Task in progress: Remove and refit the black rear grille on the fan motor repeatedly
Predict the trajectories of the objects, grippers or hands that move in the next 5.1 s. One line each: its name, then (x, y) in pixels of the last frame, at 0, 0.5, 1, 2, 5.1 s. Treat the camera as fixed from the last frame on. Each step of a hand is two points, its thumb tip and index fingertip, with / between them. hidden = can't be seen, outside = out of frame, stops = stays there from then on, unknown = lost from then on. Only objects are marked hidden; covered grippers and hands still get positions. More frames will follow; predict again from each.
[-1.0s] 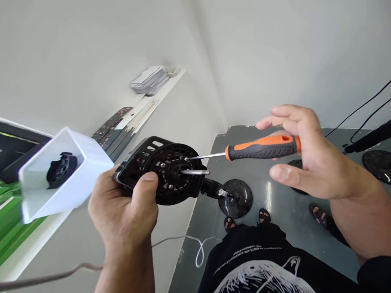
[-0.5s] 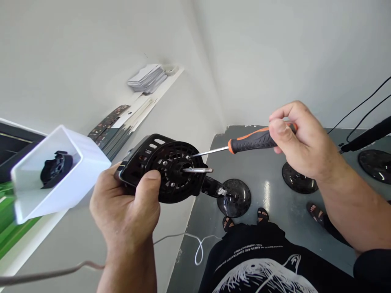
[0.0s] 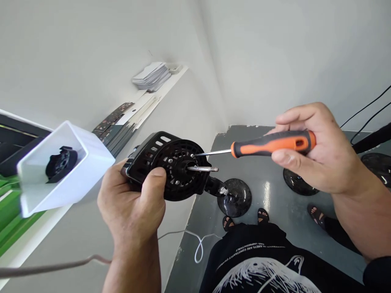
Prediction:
right hand: (270, 149)/(278, 125) (269, 151)/(274, 124) (271, 143)/(277, 126) (271, 146)/(288, 118) (260, 156)/(265, 132)

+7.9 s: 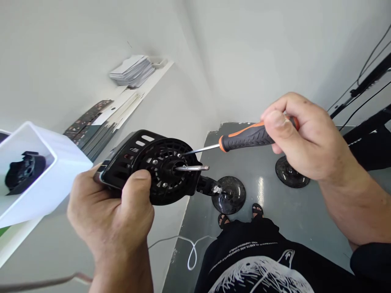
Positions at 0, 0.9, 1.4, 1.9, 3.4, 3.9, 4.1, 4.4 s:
orange and black screwdriver: (241, 139) (245, 147) (247, 147) (245, 143) (244, 134) (241, 143) stops
right hand: (255, 129)/(264, 127) (254, 160)/(254, 137) (263, 165)/(254, 123) (264, 161)/(261, 108) (267, 122)/(272, 111) (268, 132)/(284, 121) (270, 147)/(277, 101) (254, 140)/(276, 115)

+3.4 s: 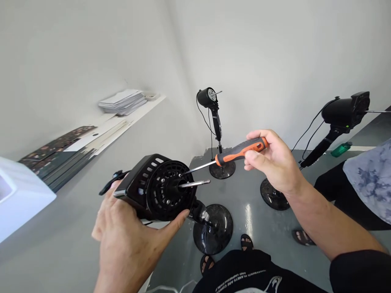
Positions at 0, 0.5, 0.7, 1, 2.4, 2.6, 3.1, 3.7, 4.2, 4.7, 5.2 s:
orange and black screwdriver: (231, 155) (229, 162) (229, 162) (230, 163) (228, 157) (228, 156) (228, 158) (230, 156) (227, 150) (227, 148) (227, 152)
right hand: (244, 148)/(248, 140) (246, 153)/(256, 146) (247, 163)/(250, 135) (238, 159)/(250, 143) (235, 157)/(234, 139) (234, 153)/(237, 144) (238, 152)/(241, 131) (235, 143)/(261, 136) (252, 141)/(253, 122) (252, 149)/(259, 132) (256, 147)/(260, 135)

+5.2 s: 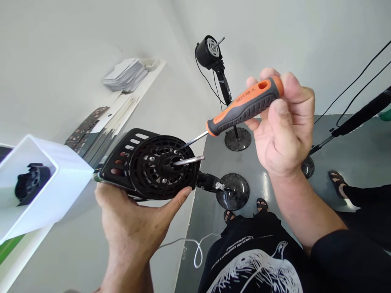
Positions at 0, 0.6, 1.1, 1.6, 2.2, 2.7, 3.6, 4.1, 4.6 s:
orange and black screwdriver: (229, 117) (231, 117) (233, 122) (232, 118) (232, 119) (232, 119) (232, 125) (232, 122) (230, 119)
left hand: (190, 181)/(148, 170) (190, 180)/(149, 168) (190, 181)/(153, 169) (191, 181)/(155, 168) (191, 181)/(152, 167) (191, 179)/(158, 169) (192, 178)/(156, 164) (189, 180)/(144, 165) (190, 178)/(144, 156)
right hand: (275, 104)/(283, 85) (273, 101)/(280, 90) (276, 100)/(283, 102) (277, 108)/(289, 89) (282, 101)/(284, 92) (273, 105)/(283, 96) (281, 105)/(285, 107) (273, 119)/(289, 95) (252, 115)/(286, 99)

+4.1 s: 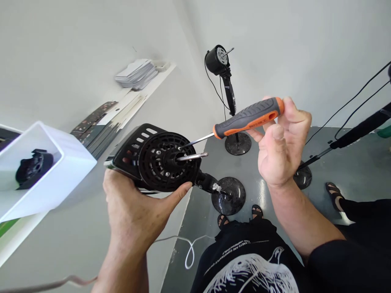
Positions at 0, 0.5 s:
left hand: (188, 177)/(146, 159) (189, 175)/(148, 151)
right hand: (270, 125)/(286, 105) (251, 120)/(283, 109)

